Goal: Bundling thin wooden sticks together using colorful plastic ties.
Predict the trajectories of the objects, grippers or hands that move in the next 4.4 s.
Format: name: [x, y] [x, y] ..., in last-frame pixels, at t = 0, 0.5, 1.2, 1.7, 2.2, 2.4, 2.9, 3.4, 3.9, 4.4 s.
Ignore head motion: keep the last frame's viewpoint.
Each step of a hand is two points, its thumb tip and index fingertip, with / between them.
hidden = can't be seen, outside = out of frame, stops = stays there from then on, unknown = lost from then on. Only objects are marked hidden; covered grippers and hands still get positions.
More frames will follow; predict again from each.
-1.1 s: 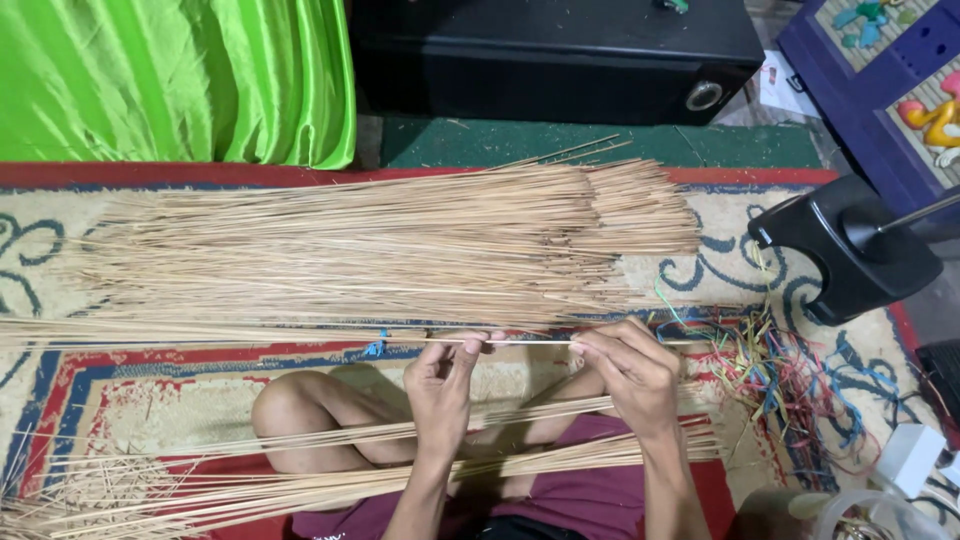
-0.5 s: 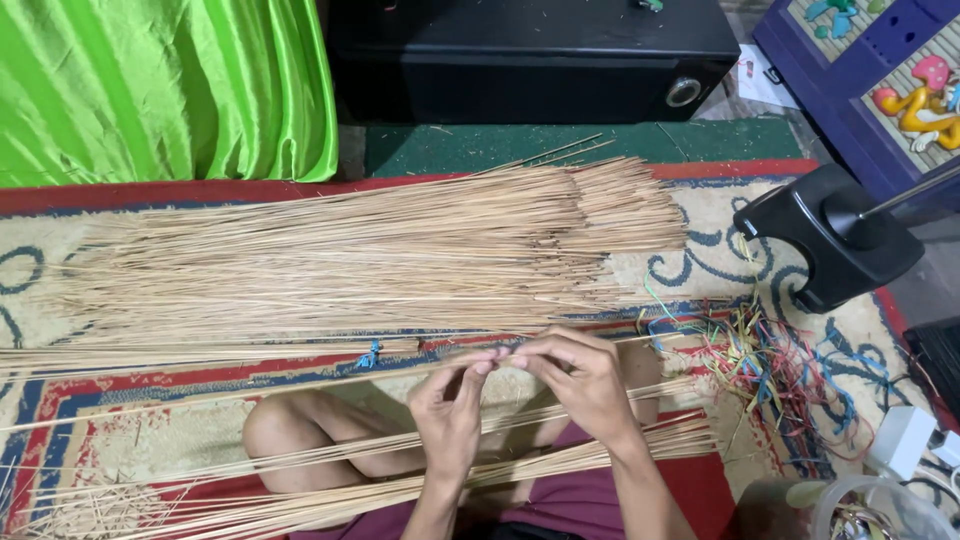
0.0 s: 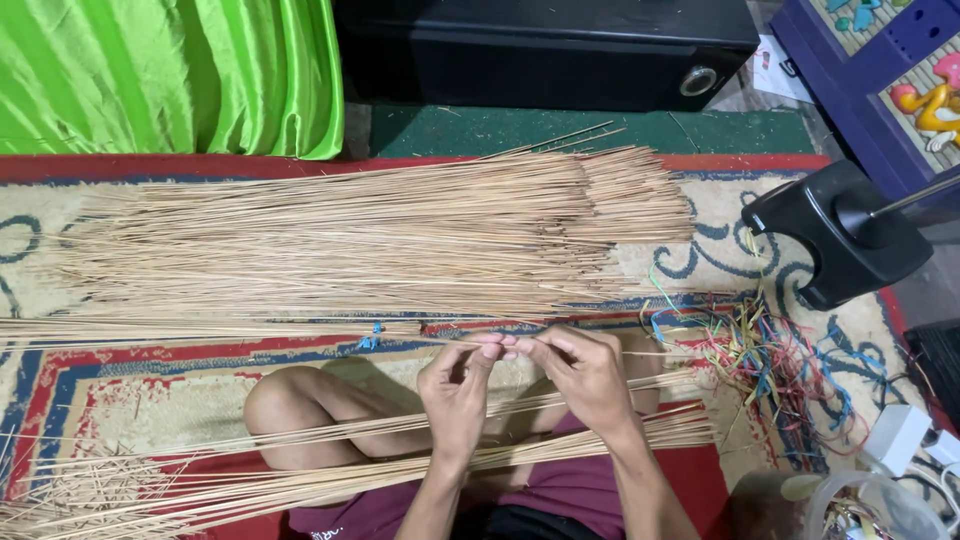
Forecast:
single thin wooden stick: [367, 336] [374, 337] [367, 355] [369, 357] [373, 380] [376, 353] [386, 348] [425, 336] [409, 312] [407, 342]
left hand: [496, 346]/[501, 337] [482, 345]/[490, 337] [476, 352]/[485, 349] [475, 353]/[487, 349] [487, 367]/[503, 364] [471, 353]/[486, 345] [522, 352]/[524, 351] [473, 363]/[479, 371] [429, 347]/[355, 293] [431, 336]/[432, 330]
right hand: [523, 344]/[519, 349] [536, 354]/[534, 330] [552, 329]/[538, 329] [542, 357]/[540, 365] [562, 329]/[553, 329] [546, 362]/[547, 325] [550, 356]/[546, 347] [559, 347]/[552, 342] [573, 338]/[574, 330] [573, 350]/[562, 353]

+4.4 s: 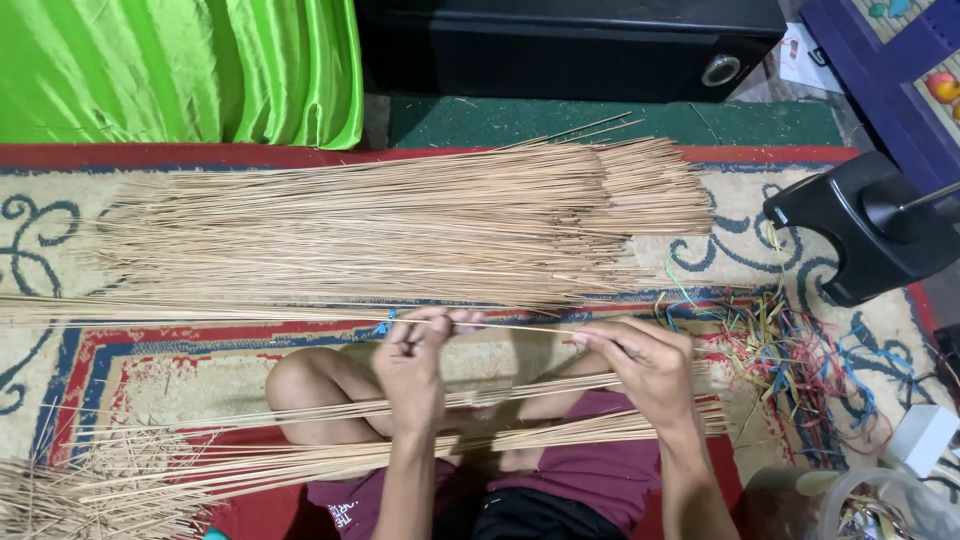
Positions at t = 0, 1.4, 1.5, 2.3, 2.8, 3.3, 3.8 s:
single thin wooden stick: [420, 321] [434, 339] [431, 329] [430, 350] [426, 402] hidden hidden
left hand: [444, 316]/[445, 311] [450, 359]/[444, 352] [407, 338]/[388, 325] [432, 361]/[435, 359] [503, 398]/[498, 396] [483, 396]/[475, 393] [443, 400]/[457, 403]
right hand: [583, 331]/[572, 334] [601, 339]/[618, 345] [623, 342]/[644, 352] [608, 343]/[611, 350] [568, 383]/[565, 387] [619, 379]/[615, 363] [598, 393]/[596, 372]

